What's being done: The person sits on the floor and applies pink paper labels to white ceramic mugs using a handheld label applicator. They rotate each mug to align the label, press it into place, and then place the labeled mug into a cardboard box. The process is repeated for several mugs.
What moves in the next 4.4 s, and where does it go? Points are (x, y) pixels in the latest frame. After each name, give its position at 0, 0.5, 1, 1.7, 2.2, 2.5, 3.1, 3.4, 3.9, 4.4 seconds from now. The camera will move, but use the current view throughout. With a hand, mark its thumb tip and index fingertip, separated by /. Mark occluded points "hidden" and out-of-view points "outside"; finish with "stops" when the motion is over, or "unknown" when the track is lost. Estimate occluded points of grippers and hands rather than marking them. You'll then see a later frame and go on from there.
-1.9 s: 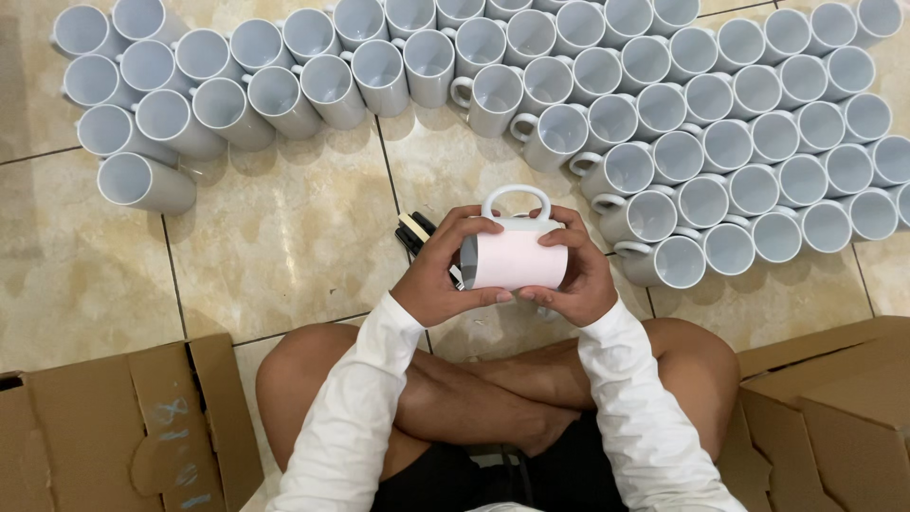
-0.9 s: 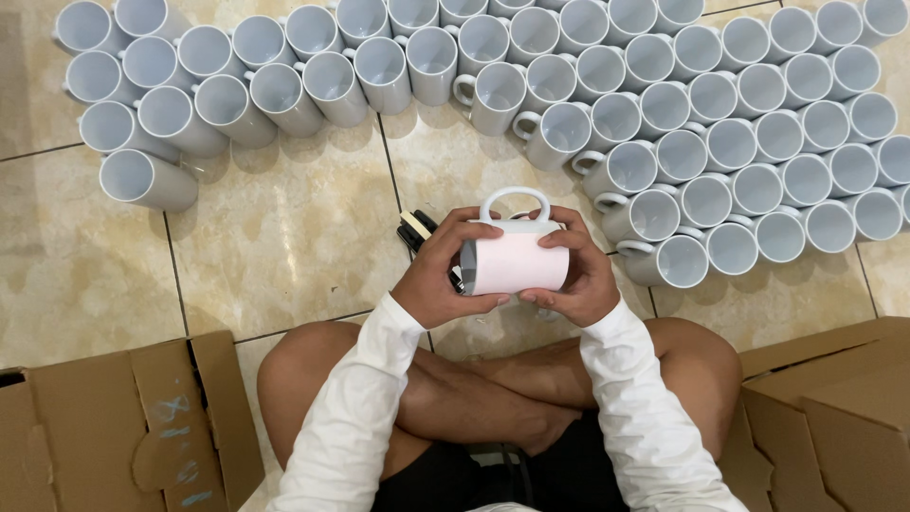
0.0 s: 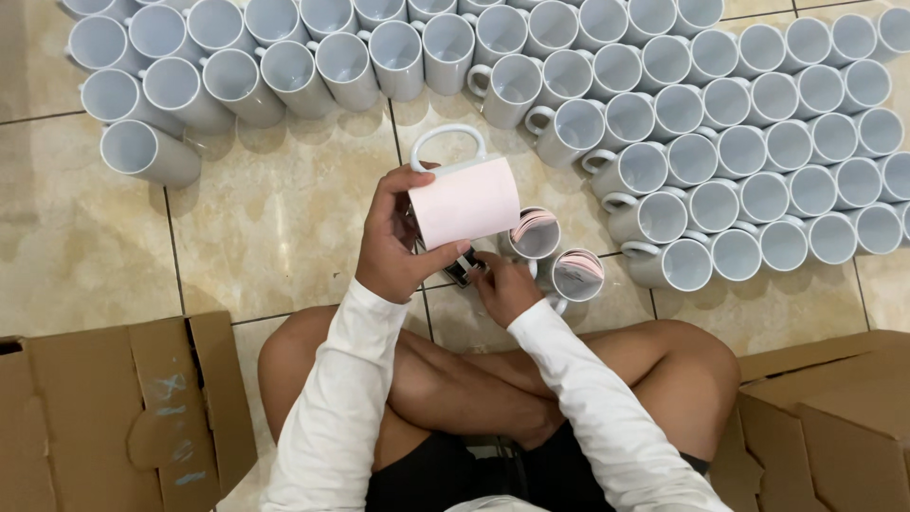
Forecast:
white ceramic mug: (464, 201) (468, 206) (470, 211) (474, 217) (497, 228) (515, 248) (520, 253) (520, 256) (519, 248) (477, 206)
pink paper label: (468, 203) (472, 208) (473, 214) (478, 220) (507, 232) (528, 257) (528, 263) (531, 265) (532, 252) (482, 207)
left hand: (466, 248)/(425, 186) (471, 251)/(434, 188) (472, 254)/(436, 191) (476, 261)/(443, 198) (497, 264)/(485, 213) (515, 282)/(526, 237) (511, 284)/(528, 250) (513, 286)/(531, 254) (516, 285)/(513, 230) (486, 244)/(447, 188)
right hand: (473, 272)/(474, 255) (471, 271)/(474, 268) (480, 282)/(496, 275) (484, 296)/(491, 283) (577, 242)/(578, 238) (555, 239)/(551, 244) (541, 239)/(552, 222) (545, 234)/(552, 229) (550, 271)/(562, 208) (491, 275)/(483, 260)

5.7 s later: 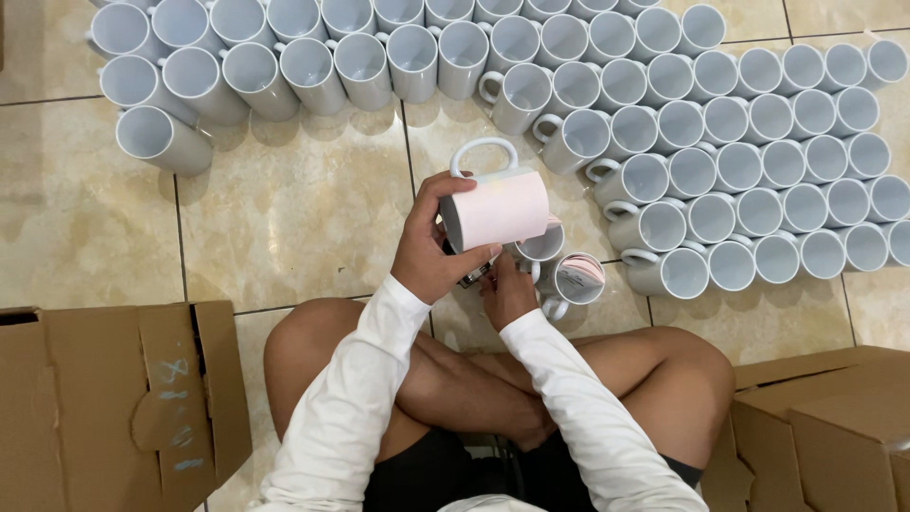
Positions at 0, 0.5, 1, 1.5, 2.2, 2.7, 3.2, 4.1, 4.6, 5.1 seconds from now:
white ceramic mug: (495, 209) (492, 206) (506, 212) (514, 211) (520, 219) (512, 215) (523, 224) (523, 219) (531, 223) (507, 254)
pink paper label: (500, 210) (496, 208) (512, 214) (518, 213) (527, 222) (515, 217) (526, 225) (528, 218) (535, 201) hidden
left hand: (498, 249)/(468, 189) (498, 246)/(463, 188) (511, 251)/(480, 195) (520, 249)/(485, 194) (527, 261)/(501, 206) (516, 258)/(480, 195) (527, 264)/(495, 204) (520, 255)/(471, 181) (526, 260)/(505, 235) (486, 225)/(496, 244)
right hand: (485, 278)/(496, 275) (504, 301)/(497, 289) (574, 250)/(577, 251) (532, 255)/(572, 216) (532, 248)/(575, 233) (529, 254)/(547, 211) (537, 251)/(543, 243) (532, 258)/(542, 238) (556, 249)/(556, 239) (586, 267)/(603, 256)

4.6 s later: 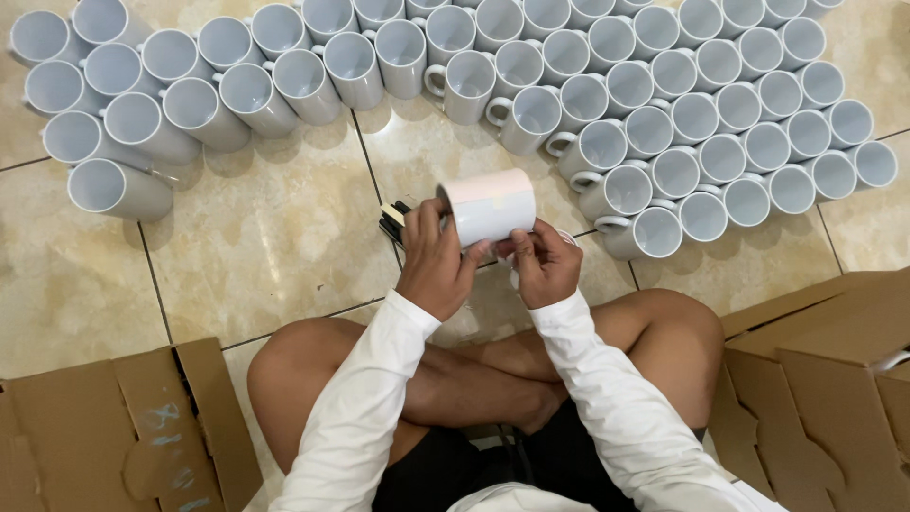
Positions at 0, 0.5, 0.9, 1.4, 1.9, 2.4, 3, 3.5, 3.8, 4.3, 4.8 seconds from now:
white ceramic mug: (486, 208) (472, 242) (469, 230) (465, 227) (480, 233) (473, 230) (480, 244) (495, 241) stops
pink paper label: hidden hidden hidden hidden (511, 225) (480, 231) (482, 250) (501, 243) stops
left hand: (488, 244)/(464, 224) (446, 217)/(460, 235) (474, 239)/(462, 214) (473, 234)/(458, 212) (470, 214)/(482, 215) (468, 228)/(468, 213) (477, 250)/(475, 224) (455, 221)/(440, 218) (498, 283)/(458, 191) (496, 281)/(474, 200) (494, 277)/(487, 216)
right hand: (516, 229)/(515, 219) (553, 242)/(568, 228) (559, 246)/(562, 237) (571, 242)/(573, 242) (501, 241)/(510, 231) (496, 241)/(511, 216) (499, 272)/(498, 238) (512, 271)/(517, 232) stops

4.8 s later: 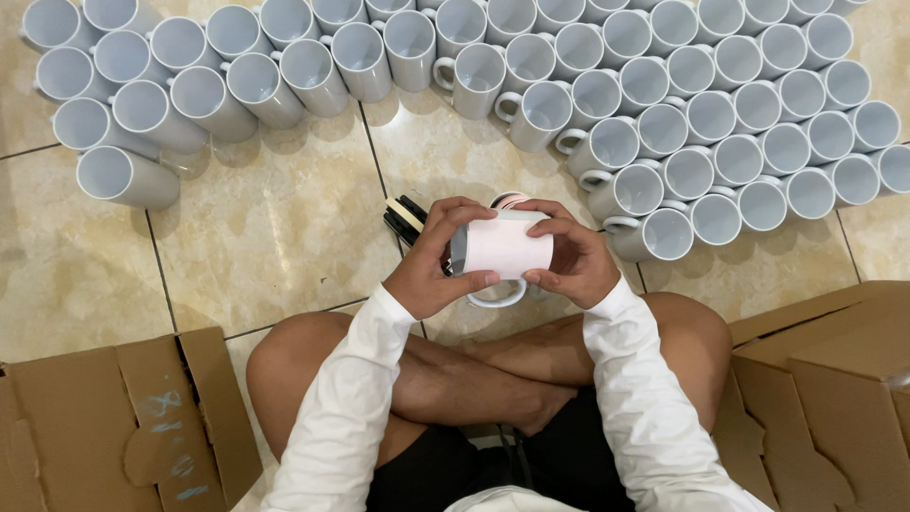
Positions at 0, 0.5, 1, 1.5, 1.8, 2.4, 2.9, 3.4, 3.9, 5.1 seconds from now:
white ceramic mug: (502, 245) (504, 246) (506, 246) (486, 233) (485, 230) (476, 221) (405, 181) (395, 183) (408, 187) (473, 221)
pink paper label: (509, 247) (511, 249) (513, 249) (492, 235) (491, 232) (482, 223) (407, 179) (397, 181) (411, 187) (476, 223)
left hand: (499, 278)/(493, 214) (500, 283)/(493, 223) (503, 283)/(494, 220) (484, 267)/(468, 211) (485, 264)/(468, 210) (478, 254)/(456, 202) (415, 214)/(371, 166) (408, 215)/(365, 166) (418, 225)/(379, 174) (470, 263)/(445, 200)
right hand: (520, 278)/(526, 236) (523, 278)/(528, 235) (526, 277)/(531, 235) (568, 232)/(578, 213) (567, 250)/(569, 239) (546, 235)/(547, 230) (455, 261)/(452, 247) (460, 266)/(458, 264) (463, 271)/(479, 264) (559, 217)/(581, 185)

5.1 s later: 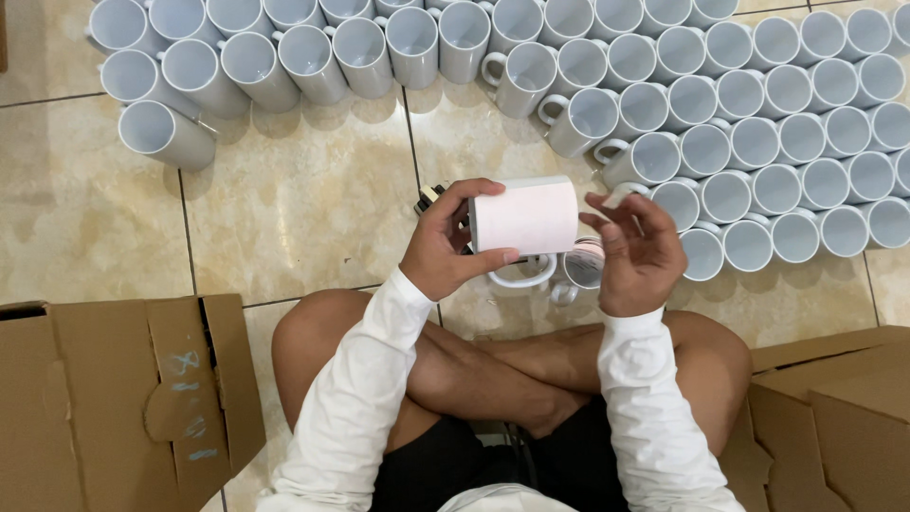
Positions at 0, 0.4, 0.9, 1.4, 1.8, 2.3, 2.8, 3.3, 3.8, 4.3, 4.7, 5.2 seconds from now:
white ceramic mug: (522, 218) (533, 233) (536, 243) (540, 255) (534, 245) (440, 164) (457, 172) (454, 170) (454, 168) (493, 183) (512, 193) (514, 202)
pink paper label: (525, 220) (546, 241) (546, 255) (549, 268) (547, 253) (443, 165) (461, 173) (457, 170) (457, 169) (499, 185) (518, 195) (522, 205)
left hand: (514, 259)/(496, 194) (531, 273)/(528, 218) (537, 280)/(544, 233) (538, 291)/(552, 253) (531, 284)/(540, 238) (453, 198)/(403, 150) (468, 209)/(426, 159) (466, 208)/(424, 157) (462, 208)/(420, 158) (501, 221)/(465, 170) (517, 232)/(484, 181) (522, 241)/(493, 190)
right hand: (606, 224)/(633, 194) (632, 222)/(631, 216) (554, 233)/(557, 232) (568, 222)/(581, 211) (540, 272)/(592, 184) (480, 259)/(484, 243) (480, 258)/(482, 254) (490, 268)/(501, 252) (496, 280)/(492, 266) (570, 236)/(569, 242) (536, 234)/(590, 195) (530, 232)/(576, 208)

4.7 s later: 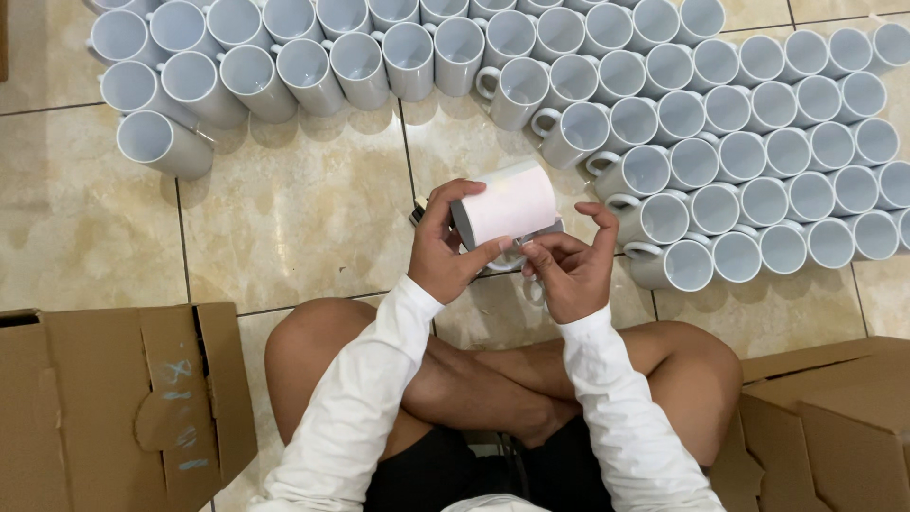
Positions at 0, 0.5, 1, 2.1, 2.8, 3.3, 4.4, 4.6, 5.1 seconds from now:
white ceramic mug: (503, 205) (506, 213) (514, 218) (505, 216) (492, 214) (528, 219) outside outside outside
pink paper label: (509, 206) (513, 216) (520, 220) (511, 216) (496, 206) (513, 245) (888, 453) outside outside
left hand: (508, 243)/(476, 193) (513, 251)/(485, 202) (518, 254)/(491, 204) (511, 252)/(482, 205) (488, 222)/(463, 184) (478, 211)/(471, 191) outside/(891, 391) outside outside
right hand: (527, 244)/(580, 207) (522, 243)/(567, 219) (529, 241)/(571, 199) (520, 246)/(554, 229) (503, 281)/(528, 241) (561, 260)/(558, 257) outside outside outside

